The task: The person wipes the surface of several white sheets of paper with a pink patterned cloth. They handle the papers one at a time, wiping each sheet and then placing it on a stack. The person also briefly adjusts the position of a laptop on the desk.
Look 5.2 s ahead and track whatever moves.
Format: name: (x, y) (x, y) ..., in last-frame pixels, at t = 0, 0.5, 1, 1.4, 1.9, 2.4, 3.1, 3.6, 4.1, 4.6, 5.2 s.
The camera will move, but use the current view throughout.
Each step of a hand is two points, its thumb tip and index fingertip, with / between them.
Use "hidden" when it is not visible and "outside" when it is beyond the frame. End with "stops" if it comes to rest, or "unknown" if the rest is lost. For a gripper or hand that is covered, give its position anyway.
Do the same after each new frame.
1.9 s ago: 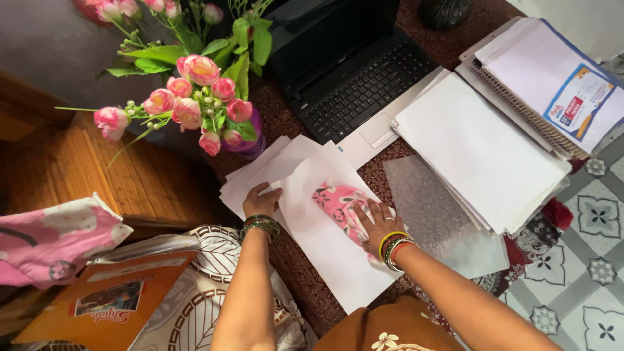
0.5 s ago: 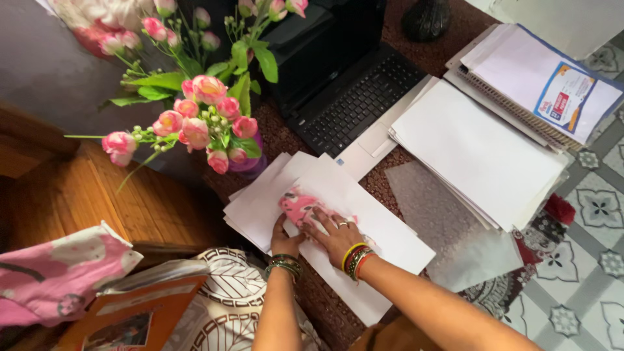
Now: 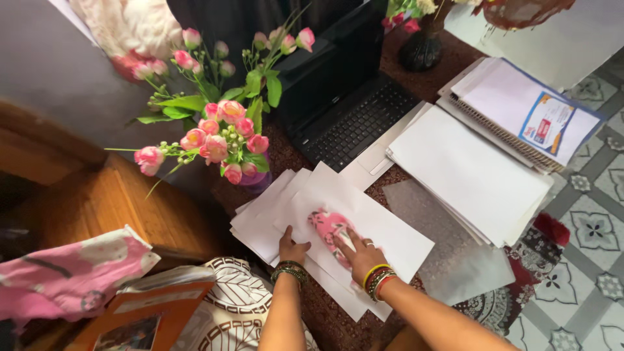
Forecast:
pink patterned cloth: (333, 232) (378, 200) (436, 244) (491, 251) (491, 228) (445, 230) (431, 201) (442, 205) (370, 207) (411, 203) (402, 195)
white sheet of paper: (359, 234) (385, 251) (417, 210) (426, 185) (458, 162) (364, 179) (375, 219) (363, 226) (361, 226) (354, 228) (352, 227)
left hand: (309, 244)/(289, 226) (383, 242)/(378, 205) (438, 247)/(443, 233) (352, 233)/(291, 231) (312, 247)/(313, 245) (314, 240)/(329, 237) (287, 229)/(272, 230) (377, 276)/(370, 246) (375, 278)/(364, 250) (377, 282)/(338, 241) (382, 284)/(336, 243)
right hand: (351, 263)/(334, 239) (379, 210)/(374, 184) (419, 202)/(404, 200) (482, 201)/(450, 185) (507, 165)/(458, 171) (449, 174)/(423, 219) (423, 210)/(424, 219) (439, 215)/(447, 202) (387, 245)/(371, 218) (417, 238)/(408, 212) (413, 231)/(398, 205)

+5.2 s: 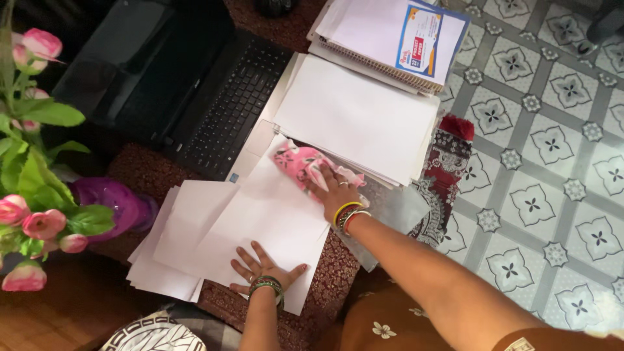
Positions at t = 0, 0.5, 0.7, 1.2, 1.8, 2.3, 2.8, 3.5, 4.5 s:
pink patterned cloth: (307, 167) (263, 224) (297, 170) (252, 217) (254, 219) (268, 217) (285, 191) (327, 177) (339, 136)
white sheet of paper: (263, 219) (280, 213) (272, 222) (278, 214) (278, 211) (280, 210) (271, 216) stops
left hand: (308, 269)/(251, 241) (309, 271)/(260, 244) (309, 270)/(255, 239) (307, 272)/(257, 243) (302, 268)/(255, 240) (307, 271)/(257, 239) (307, 270)/(253, 237) (245, 224)/(210, 206) (288, 261)/(288, 242)
right hand: (328, 202)/(306, 179) (292, 246)/(263, 236) (319, 201)/(290, 177) (288, 235)/(254, 233) (281, 253)/(257, 239) (292, 253)/(268, 236) (297, 243)/(277, 215) (342, 222)/(323, 196) (339, 197)/(338, 158)

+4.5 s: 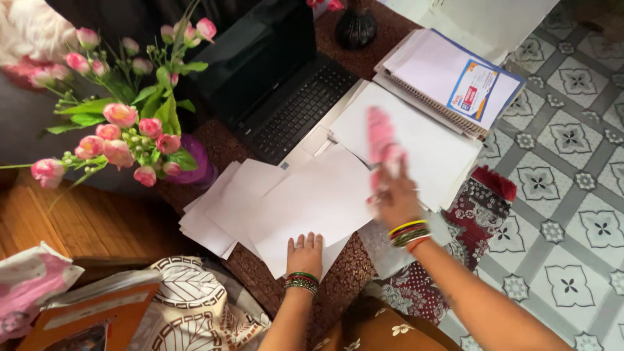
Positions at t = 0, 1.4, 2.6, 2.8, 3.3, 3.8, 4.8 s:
pink patterned cloth: (383, 151) (371, 191) (355, 211) stops
white sheet of paper: (314, 207) (310, 224) (349, 138) (370, 143) (390, 156) (396, 155) (392, 161)
left hand: (316, 249)/(318, 234) (297, 257)/(250, 236) (374, 181)/(367, 151) (398, 187)/(390, 156) (390, 179)/(380, 156) (381, 187)/(372, 165) (346, 161)/(333, 158)
right hand: (374, 198)/(381, 165) (369, 232)/(364, 203) (358, 143)/(353, 142) (401, 136)/(399, 139) (438, 171)/(446, 168) (404, 162)/(405, 135) (367, 134)/(369, 111)

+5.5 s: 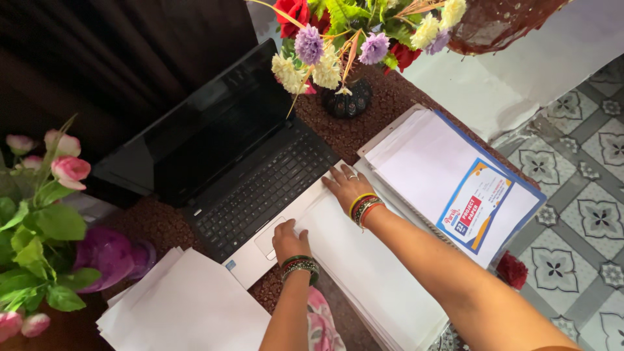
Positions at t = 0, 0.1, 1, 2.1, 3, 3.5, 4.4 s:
pink patterned cloth: (320, 322) (320, 322) (320, 322) (320, 322) (302, 300) (196, 342) outside
white sheet of paper: (372, 265) (372, 266) (384, 255) (391, 270) stops
white sheet of paper: (195, 312) (195, 312) (195, 312) (195, 312) (225, 328) (223, 345) outside
left hand: (306, 232)/(293, 220) (308, 234)/(290, 215) (294, 229)/(288, 224) outside/(111, 345) (197, 340)/(169, 335) (222, 343)/(228, 329) outside
right hand: (339, 189)/(324, 176) (342, 197)/(319, 184) (330, 254)/(330, 223) outside (284, 335)/(294, 303) outside/(176, 336) outside

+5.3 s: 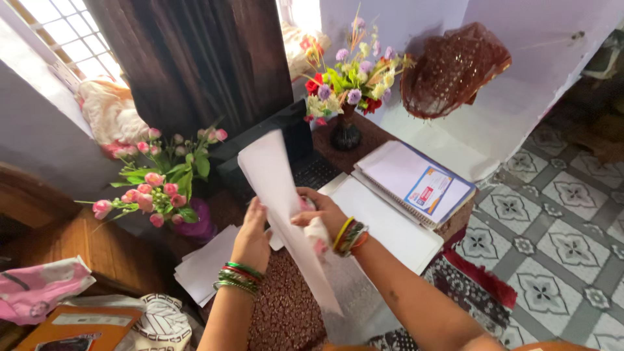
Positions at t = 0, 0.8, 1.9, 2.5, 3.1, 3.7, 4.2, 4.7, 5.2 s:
pink patterned cloth: (316, 232) (350, 226) (248, 168) (236, 168) (263, 174) (262, 257) (345, 241) (320, 256) (311, 255)
white sheet of paper: (285, 214) (280, 239) (267, 210) (254, 221) (250, 237) (249, 194) (284, 287) (292, 280) (288, 284)
left hand: (258, 209)/(259, 199) (234, 176)/(233, 167) (276, 172)/(282, 163) (245, 158)/(268, 151) (239, 168)/(261, 165) (262, 194)/(274, 193) (338, 277)/(341, 269) (315, 306)/(298, 273) (309, 307)/(296, 272)
right hand: (294, 222)/(287, 193) (330, 215)/(326, 192) (276, 212)/(274, 178) (262, 214)/(252, 180) (270, 215)/(266, 173) (270, 234)/(274, 210) (347, 264)/(352, 236) (322, 295)/(318, 271) (311, 294)/(306, 266)

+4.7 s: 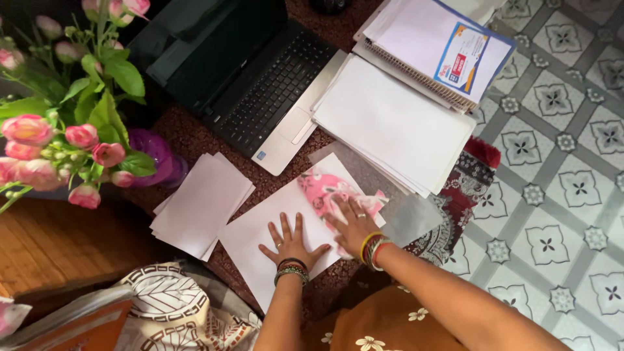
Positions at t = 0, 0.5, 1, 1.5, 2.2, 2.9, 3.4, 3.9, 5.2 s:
pink patterned cloth: (333, 197) (322, 199) (277, 215) (324, 179) (341, 180) (320, 194) (338, 183) (345, 176) (315, 201)
white sheet of paper: (297, 229) (292, 234) (303, 228) (296, 231) (293, 228) (295, 230) (289, 236) (280, 242) (301, 218)
left hand: (330, 251)/(298, 215) (320, 250)/(294, 213) (297, 275)/(267, 237) (304, 279)/(266, 233) (300, 276)/(263, 231) (287, 236)/(263, 223) (286, 215)/(265, 193) (258, 214)/(257, 195) (281, 273)/(255, 238)
right hand: (337, 237)/(325, 210) (323, 238)/(308, 206) (293, 265)/(271, 220) (334, 221)/(320, 192) (345, 222)/(334, 193) (340, 237)/(320, 213) (351, 222)/(331, 196) (353, 219)/(340, 192) (346, 228)/(319, 216)

